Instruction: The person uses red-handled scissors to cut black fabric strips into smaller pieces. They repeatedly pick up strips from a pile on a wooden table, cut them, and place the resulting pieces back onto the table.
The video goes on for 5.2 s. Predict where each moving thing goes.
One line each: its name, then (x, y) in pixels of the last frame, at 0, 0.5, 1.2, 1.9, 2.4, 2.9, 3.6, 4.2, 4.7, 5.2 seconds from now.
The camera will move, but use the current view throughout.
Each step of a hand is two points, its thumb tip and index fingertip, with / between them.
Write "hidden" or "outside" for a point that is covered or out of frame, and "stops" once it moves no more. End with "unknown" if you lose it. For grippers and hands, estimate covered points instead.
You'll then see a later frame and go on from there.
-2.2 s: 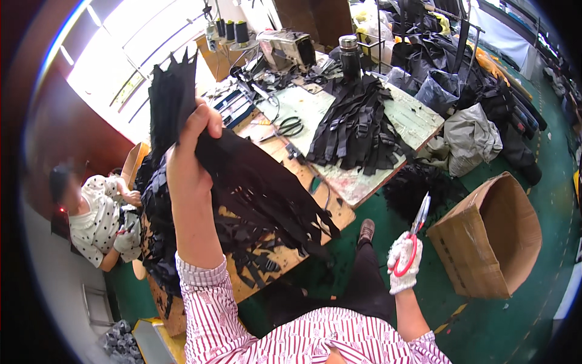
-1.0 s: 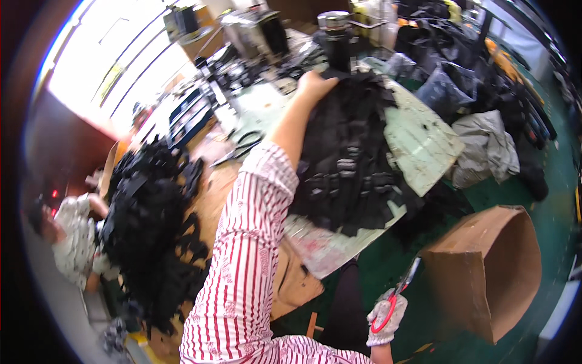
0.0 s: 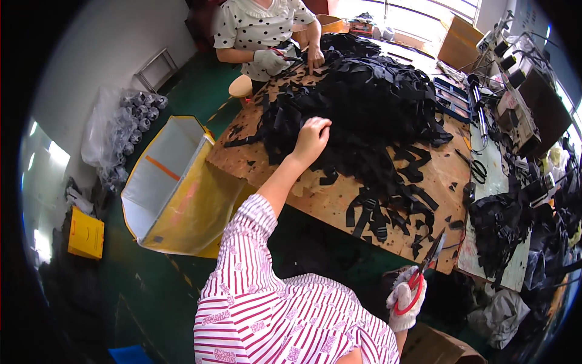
red-handled scissors: (419, 273) (406, 264) (403, 277) (396, 280) (388, 253) (379, 260) (356, 254) (357, 255) (360, 256) (379, 262)
small bunch of black straps with triangular ends: hidden hidden hidden (311, 187) (345, 204) (338, 200) (335, 211) (345, 226) (350, 237) (337, 217)
left hand: (330, 131)/(329, 121) (353, 160)/(343, 148) (315, 173)/(320, 169) (293, 176)/(291, 173) (343, 199)/(345, 187) (327, 197)/(334, 185) (332, 212)/(326, 221) (348, 230)/(345, 238) (349, 240)/(340, 246) (341, 228)/(342, 223)
right hand: (404, 286)/(410, 276) (388, 278)/(397, 268) (384, 285)/(395, 275) (377, 290)/(390, 282) (366, 270)/(378, 260) (361, 273)/(371, 266) (340, 280)/(365, 260) (343, 279)/(364, 262) (347, 277)/(361, 263) (364, 273)/(370, 265)

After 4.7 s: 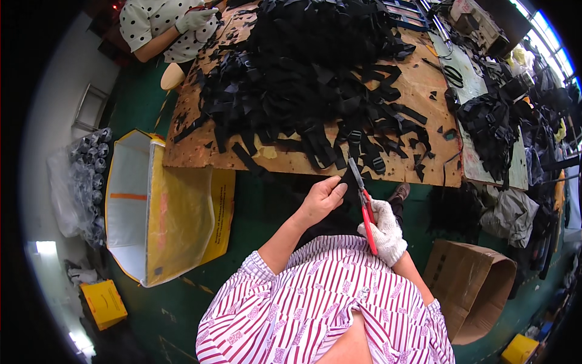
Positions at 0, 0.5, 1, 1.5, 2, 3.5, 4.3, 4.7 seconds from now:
red-handled scissors: (364, 198) (386, 197) (383, 198) (385, 199) (389, 170) (369, 204) (362, 206) (361, 203)
small bunch of black straps with triangular ends: (346, 182) (323, 165) (317, 136) (301, 130) (326, 176) (328, 175) (333, 179) (336, 179)
left hand: (346, 186)/(339, 195) (332, 176)/(331, 170) (330, 139)/(318, 121) (305, 135)/(300, 129) (342, 186)/(342, 180) (330, 177)/(335, 203) (341, 185)/(339, 209) (344, 188)/(339, 211)
right hand: (360, 226)/(368, 206) (376, 215)/(378, 204) (376, 218)/(376, 210) (375, 219)/(379, 205) (373, 188)/(378, 176) (363, 237)/(378, 207) (359, 232)/(370, 213) (356, 230)/(368, 210)

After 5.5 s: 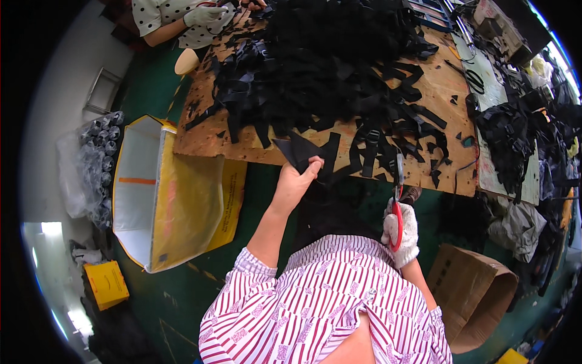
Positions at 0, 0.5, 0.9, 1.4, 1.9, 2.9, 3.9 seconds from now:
red-handled scissors: (397, 202) (396, 204) (398, 178) (392, 171) (388, 174) (376, 208) (370, 202)
small bunch of black straps with triangular ends: (302, 153) (321, 146) (313, 156) (349, 175) (349, 175) (345, 173) (342, 175)
left hand: (321, 164)/(321, 165) (323, 155)/(318, 147) (329, 165)/(331, 164) (365, 198)/(366, 192) (359, 186)/(357, 197) (360, 183)/(362, 188) (359, 187)/(356, 195)
right hand: (389, 217)/(390, 208) (386, 222)/(389, 212) (379, 204)/(391, 188) (377, 195)/(393, 177) (373, 203)/(390, 183) (369, 235)/(388, 207) (366, 226)/(380, 209)

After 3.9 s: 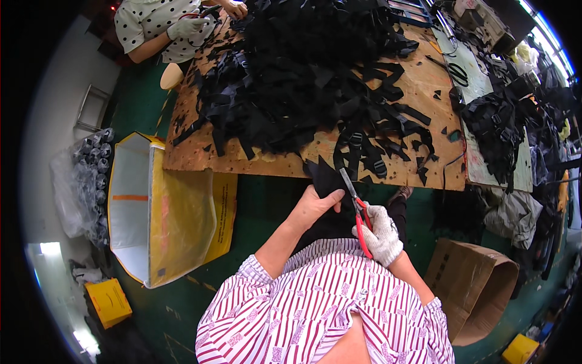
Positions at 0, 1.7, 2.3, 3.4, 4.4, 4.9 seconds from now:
red-handled scissors: (357, 205) (389, 178) (378, 184) (343, 154) (370, 190) (373, 195)
small bunch of black straps with triangular ends: (327, 180) (201, 137) (94, 149) (316, 180) hidden hidden
black strap with white-threaded triangular end: hidden hidden hidden (276, 146) (262, 115) (223, 110)
left hand: (345, 191)/(342, 199) (205, 129)/(226, 135) (72, 139)/(76, 122) (301, 152)/(312, 153) (280, 119)/(259, 121) (228, 116)/(231, 116)
right hand: (355, 228)/(368, 210) (372, 199)/(388, 180) (363, 209)/(378, 190) (330, 183)/(342, 156) (358, 213)/(373, 192) (360, 218)/(375, 198)

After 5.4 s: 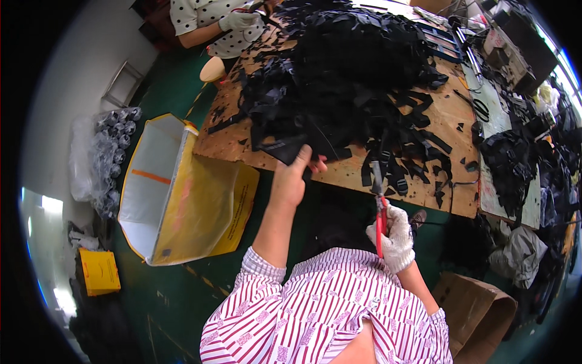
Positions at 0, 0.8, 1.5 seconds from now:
black strap with white-threaded triangular end: (287, 150) (326, 169) (334, 178)
left hand: (307, 144)/(313, 146) (347, 172)/(348, 175) (353, 183)/(352, 184)

